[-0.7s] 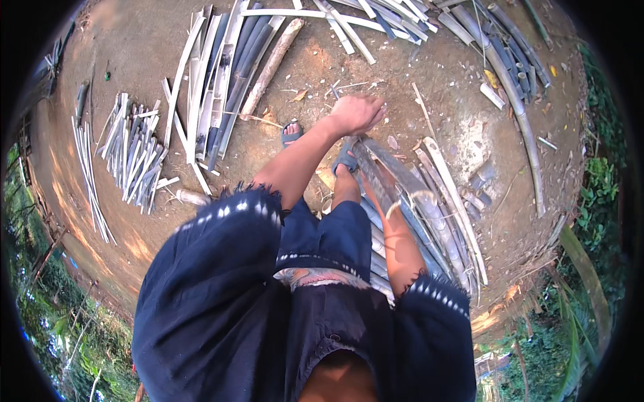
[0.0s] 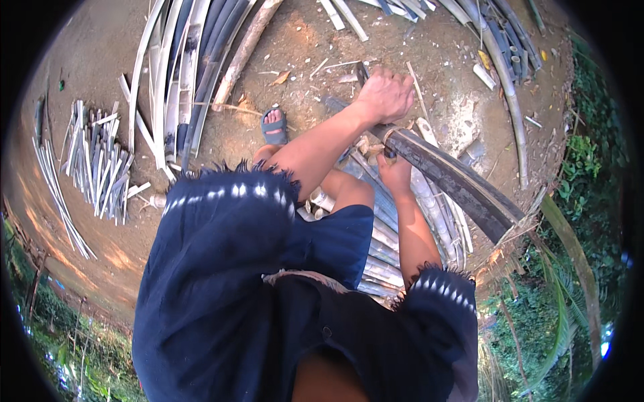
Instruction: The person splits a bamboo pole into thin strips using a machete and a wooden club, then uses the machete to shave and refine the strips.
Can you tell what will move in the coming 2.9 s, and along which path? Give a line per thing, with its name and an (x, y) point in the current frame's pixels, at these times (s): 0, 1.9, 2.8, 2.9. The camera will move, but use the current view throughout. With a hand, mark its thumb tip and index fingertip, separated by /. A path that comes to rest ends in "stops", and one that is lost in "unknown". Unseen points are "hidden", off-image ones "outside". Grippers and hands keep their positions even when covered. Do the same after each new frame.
machete with wooden handle: (380, 129) (381, 107) (408, 107) (408, 107)
long split bamboo pole: (433, 164) (428, 109) (454, 109) (452, 107)
wooden club: (245, 50) (245, 63) (271, 31) (274, 27)
left hand: (413, 95)/(403, 86) (233, 68)/(223, 66) (250, 76)/(234, 65) (252, 73)/(237, 62)
right hand: (381, 156)/(390, 145) (374, 128)/(374, 131) (395, 125)/(396, 130) (395, 123)/(396, 129)

